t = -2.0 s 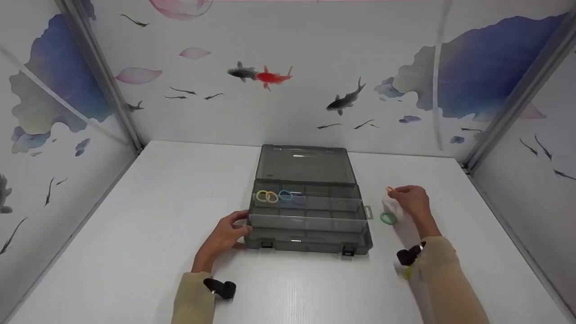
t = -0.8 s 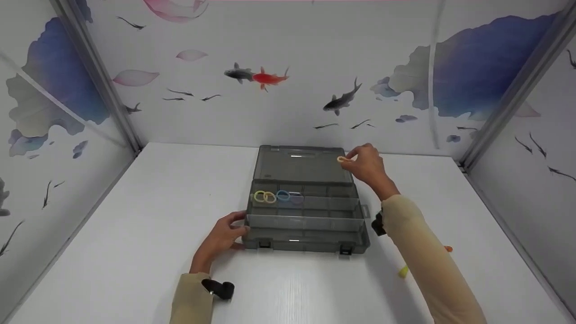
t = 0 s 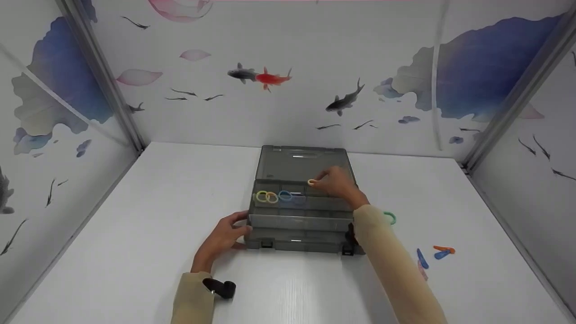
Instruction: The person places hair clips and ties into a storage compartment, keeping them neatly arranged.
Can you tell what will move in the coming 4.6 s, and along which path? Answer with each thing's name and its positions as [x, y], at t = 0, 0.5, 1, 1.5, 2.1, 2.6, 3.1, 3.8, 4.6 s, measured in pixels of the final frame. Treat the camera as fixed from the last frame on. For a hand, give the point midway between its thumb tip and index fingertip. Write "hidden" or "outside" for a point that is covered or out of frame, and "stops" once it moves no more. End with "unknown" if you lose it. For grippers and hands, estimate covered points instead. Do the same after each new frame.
orange hair tie: [312, 182] [311, 191] [316, 200] stops
right hand: [318, 184] [317, 192] [318, 187] [326, 184] [367, 191] [390, 198] [391, 213] [392, 220] [391, 211]

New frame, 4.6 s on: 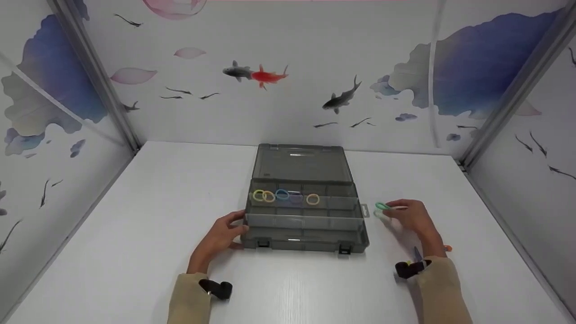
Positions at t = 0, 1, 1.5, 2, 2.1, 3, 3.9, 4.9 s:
green hair tie: [383, 207] [356, 178] [338, 181] [334, 191] [335, 200] stops
right hand: [388, 209] [361, 182] [344, 186] [339, 188] [340, 188] [397, 203] [448, 241] [448, 247]

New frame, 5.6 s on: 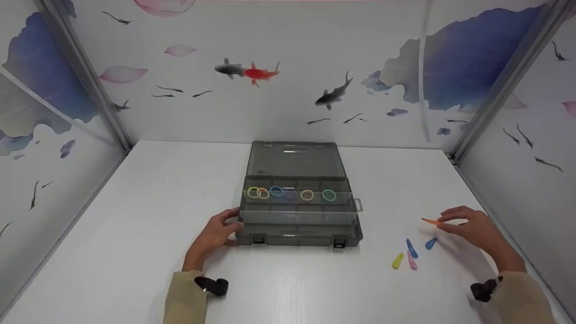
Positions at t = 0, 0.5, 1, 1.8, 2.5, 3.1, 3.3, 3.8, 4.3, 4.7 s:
orange hair clip: [431, 221] [407, 196] [362, 174] [284, 187] [255, 203] [254, 211] stops
right hand: [438, 224] [416, 199] [372, 177] [293, 190] [264, 204] [261, 207] [263, 202] [282, 201] [328, 210] [363, 217]

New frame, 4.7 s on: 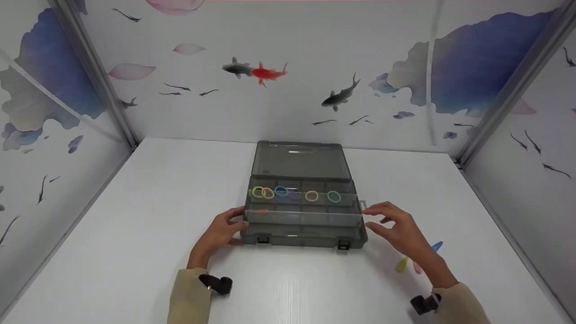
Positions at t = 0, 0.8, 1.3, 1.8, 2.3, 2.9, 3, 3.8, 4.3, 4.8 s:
blue hair clip: [436, 247] [436, 247] [436, 247] [434, 246] [434, 245] [433, 246] [433, 245] [431, 242] [426, 229] [412, 210]
right hand: [368, 219] [433, 230] [441, 241] [442, 246] [443, 246] [443, 246] [442, 246] [442, 244] [436, 231] [424, 211]

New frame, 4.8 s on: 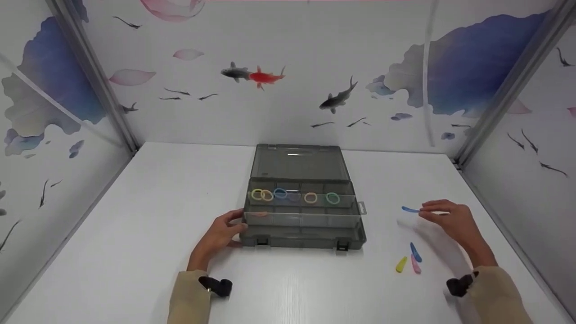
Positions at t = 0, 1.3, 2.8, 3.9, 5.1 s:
blue hair clip: [410, 210] [317, 196] [276, 212] stops
right hand: [422, 211] [330, 196] [286, 209] [293, 204] [387, 221]

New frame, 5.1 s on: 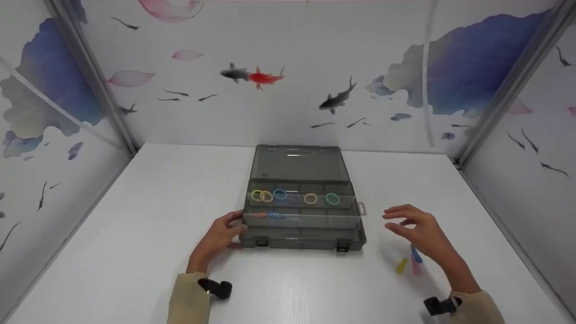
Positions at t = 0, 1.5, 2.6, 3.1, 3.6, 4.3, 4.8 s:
right hand: [387, 222] [421, 252] [427, 257] [427, 258] [426, 258] [427, 260] [422, 257]

